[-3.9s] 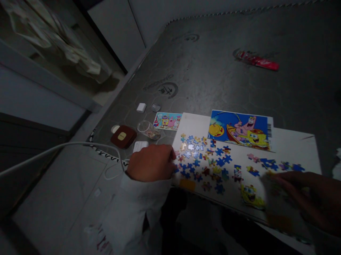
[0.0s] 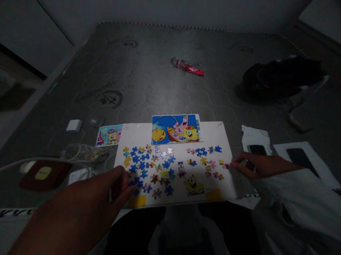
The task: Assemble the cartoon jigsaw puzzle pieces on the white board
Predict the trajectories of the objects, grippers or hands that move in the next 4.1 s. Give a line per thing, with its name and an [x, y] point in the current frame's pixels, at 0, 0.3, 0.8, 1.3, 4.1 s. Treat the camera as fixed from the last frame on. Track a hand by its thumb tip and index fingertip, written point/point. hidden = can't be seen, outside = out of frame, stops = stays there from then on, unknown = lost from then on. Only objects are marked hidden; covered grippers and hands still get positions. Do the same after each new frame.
left hand: [148, 183]/[139, 184] [130, 185]/[124, 197] [128, 184]/[124, 195] [124, 182]/[120, 196] [123, 183]/[124, 196]
right hand: [232, 162]/[233, 167] [230, 163]/[234, 168] [226, 167]/[231, 169] [224, 166]/[227, 165] [222, 163]/[220, 159]

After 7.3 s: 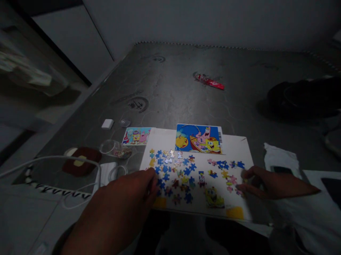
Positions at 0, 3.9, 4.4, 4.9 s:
left hand: [150, 183]/[149, 194] [168, 185]/[168, 191] [188, 207]/[201, 206] [205, 204]/[206, 196]

